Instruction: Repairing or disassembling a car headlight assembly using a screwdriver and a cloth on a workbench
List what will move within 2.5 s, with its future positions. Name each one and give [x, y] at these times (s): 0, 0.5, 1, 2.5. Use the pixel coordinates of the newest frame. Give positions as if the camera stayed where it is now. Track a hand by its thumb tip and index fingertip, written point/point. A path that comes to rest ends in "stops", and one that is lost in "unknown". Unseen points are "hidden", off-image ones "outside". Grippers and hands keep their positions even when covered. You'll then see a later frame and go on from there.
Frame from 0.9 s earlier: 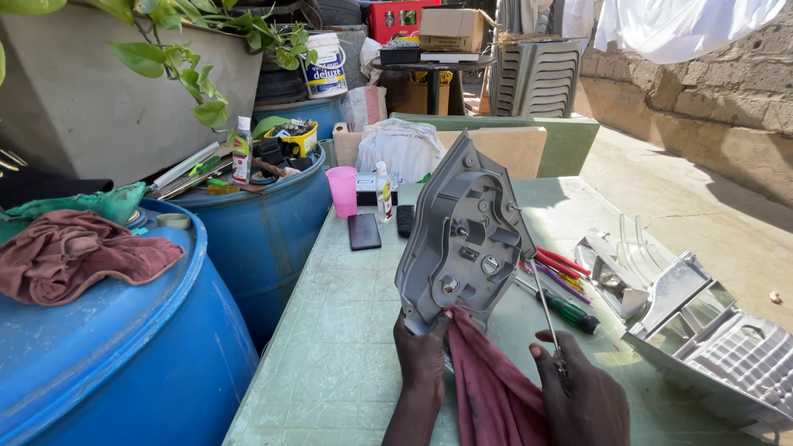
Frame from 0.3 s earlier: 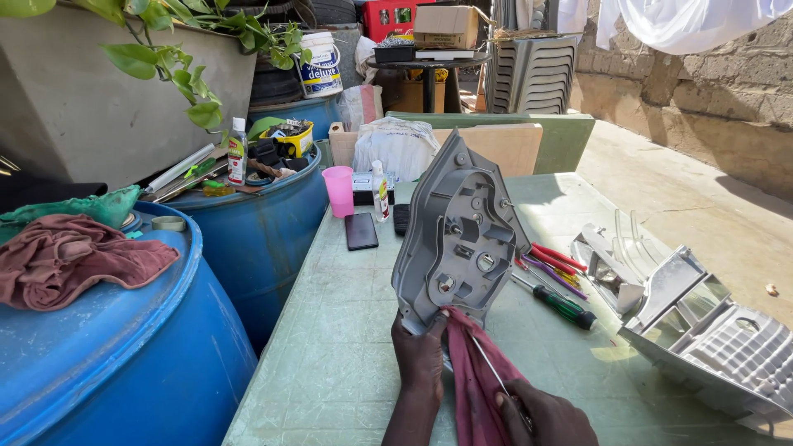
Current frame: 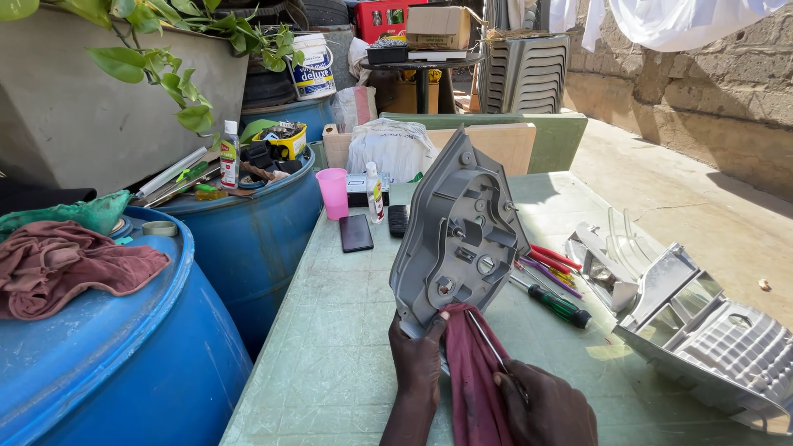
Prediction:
grey plastic headlight housing: [457, 232] [457, 235] [479, 238] [472, 253]
long metal-shaft screwdriver: [502, 364] [508, 330] [514, 343] [523, 331]
dark pink cloth: [476, 382] [490, 383] [491, 384] [501, 381]
left hand: [447, 312]/[422, 290] [430, 295]/[432, 287] [432, 292]/[432, 279] [424, 301]/[431, 291]
right hand: [500, 374]/[498, 364] [521, 341]/[525, 357] [526, 357]/[514, 347] [525, 338]/[503, 352]

